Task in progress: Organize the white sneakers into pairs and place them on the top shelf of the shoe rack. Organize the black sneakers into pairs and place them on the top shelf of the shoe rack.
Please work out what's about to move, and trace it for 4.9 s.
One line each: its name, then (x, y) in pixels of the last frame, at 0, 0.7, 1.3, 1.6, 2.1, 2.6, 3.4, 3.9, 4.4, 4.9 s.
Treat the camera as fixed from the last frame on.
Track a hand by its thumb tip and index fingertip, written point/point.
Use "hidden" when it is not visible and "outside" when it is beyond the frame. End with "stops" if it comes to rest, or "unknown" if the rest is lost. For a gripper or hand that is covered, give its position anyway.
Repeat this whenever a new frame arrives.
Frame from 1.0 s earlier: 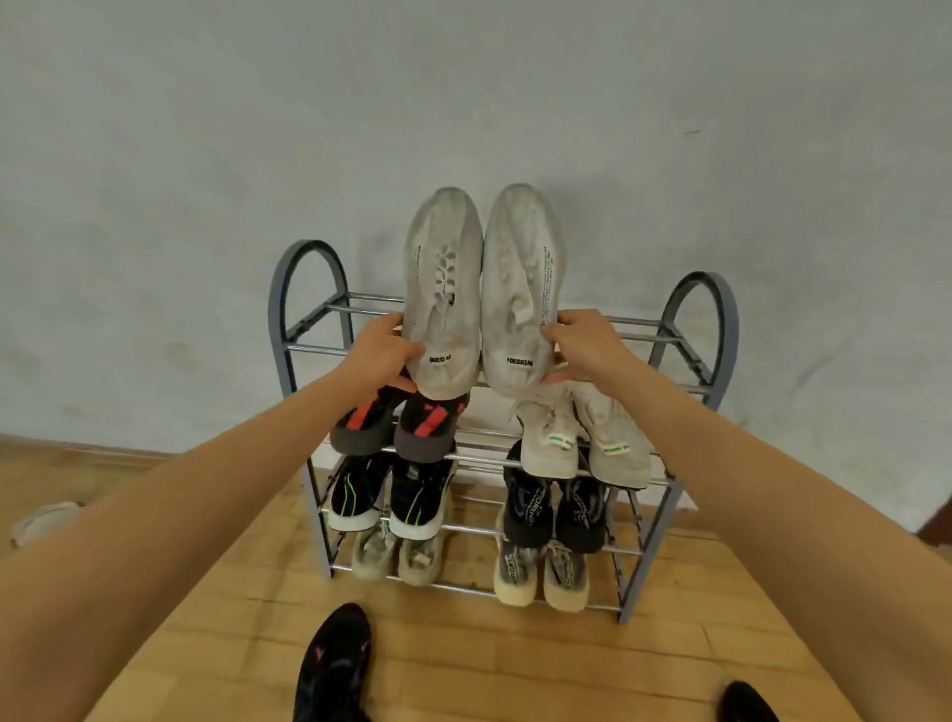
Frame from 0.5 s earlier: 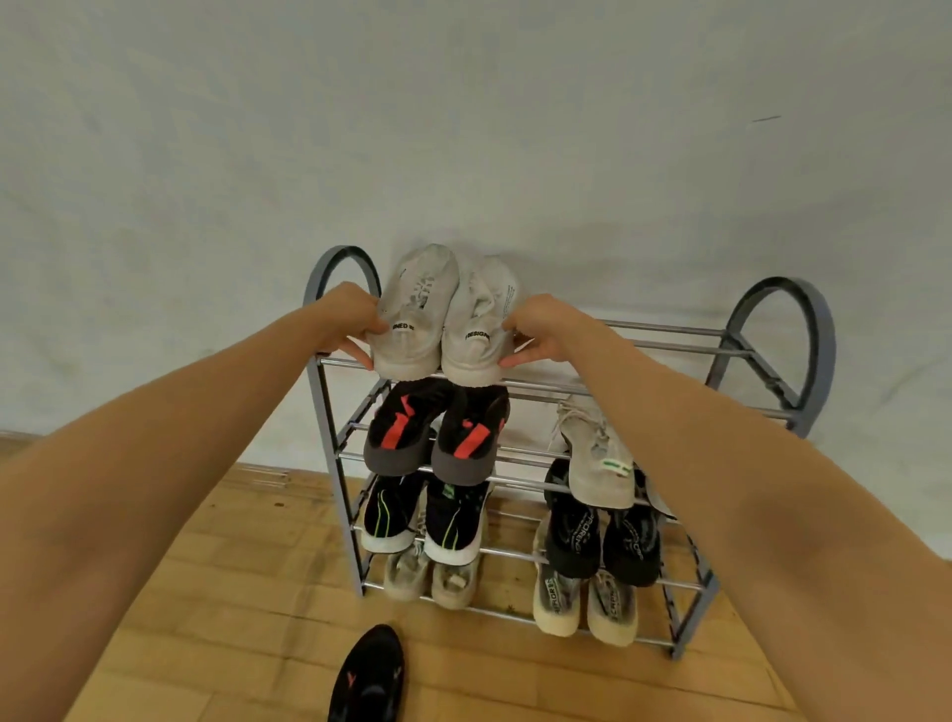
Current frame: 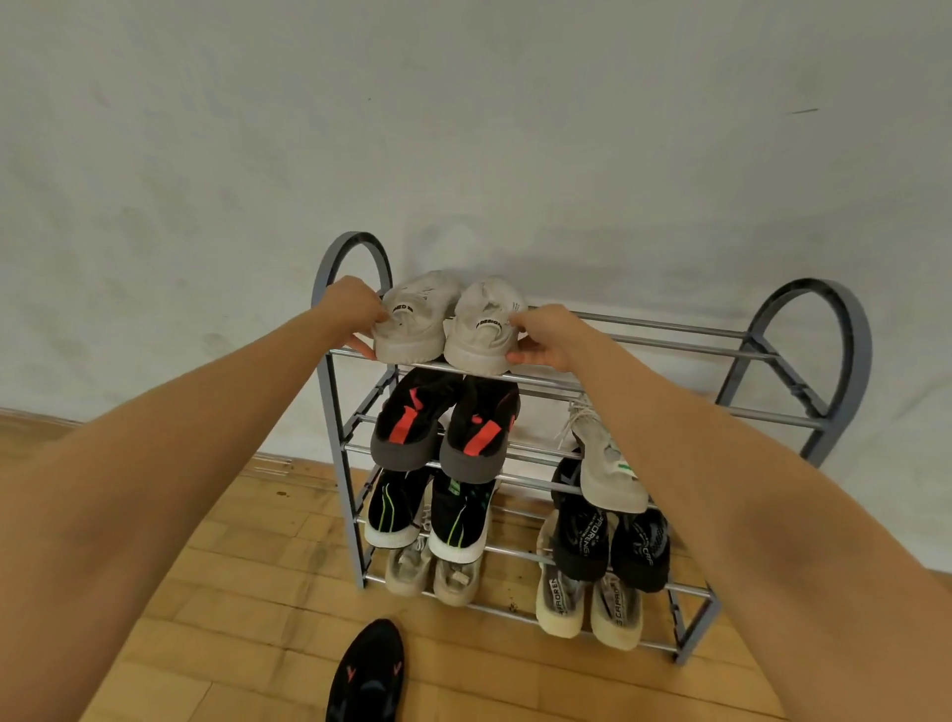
black sneaker with orange marks: (366, 685) (366, 685) (366, 685) (362, 717) (512, 698) outside outside outside outside (904, 633)
black sneaker with orange marks: outside outside outside outside outside outside outside outside outside (911, 591)
left hand: (390, 321)/(391, 321) (399, 422)/(387, 391) (376, 716)/(347, 665) outside/(317, 713) outside/(501, 695) outside outside outside outside (701, 646)/(708, 579)
right hand: (508, 325)/(505, 326) (501, 413)/(511, 377) (465, 684)/(451, 663) (393, 692)/(416, 674) (548, 699)/(540, 684) outside outside outside outside (927, 703)/(949, 660)

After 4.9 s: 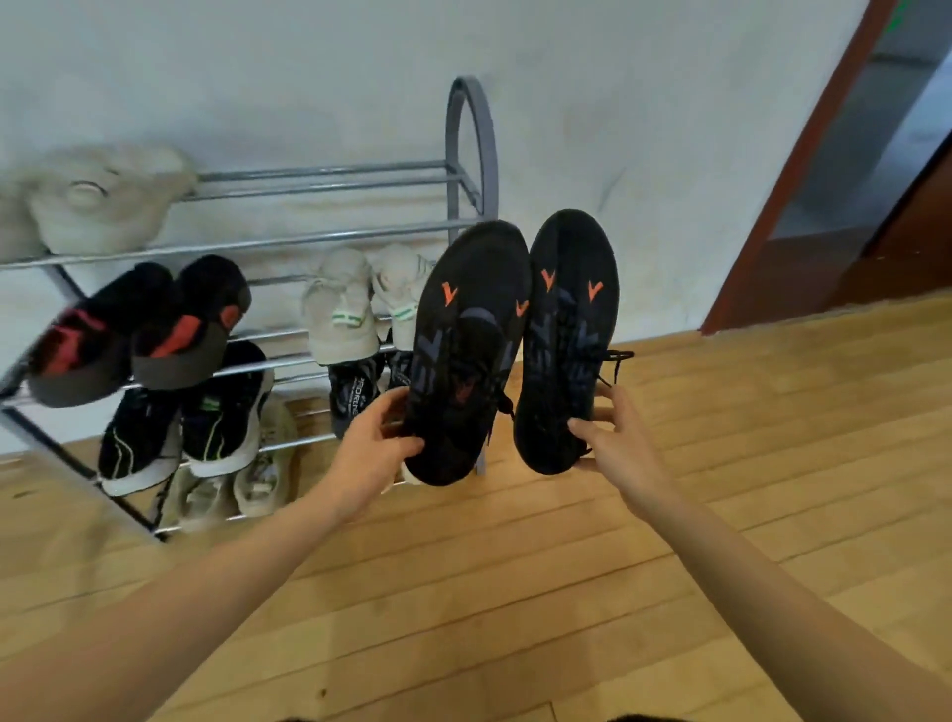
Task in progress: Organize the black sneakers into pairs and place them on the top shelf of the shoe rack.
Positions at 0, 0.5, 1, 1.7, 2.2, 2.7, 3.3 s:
black sneaker with orange marks: (464, 353) (301, 176) (226, 163) (269, 176) stops
black sneaker with orange marks: (567, 341) (431, 181) (334, 139) (372, 170) (353, 156) (360, 157) (364, 162)
left hand: (421, 443)/(417, 388) (303, 303)/(298, 258) (225, 212)/(247, 197) (264, 203)/(273, 205) (276, 204)/(276, 201) (277, 196)/(283, 202) (268, 189)/(285, 210)
right hand: (569, 413)/(583, 378) (475, 263)/(478, 224) (379, 171)/(386, 173) (415, 179)/(423, 176) (348, 188)/(386, 170) (352, 183)/(390, 167) (353, 194)/(398, 171)

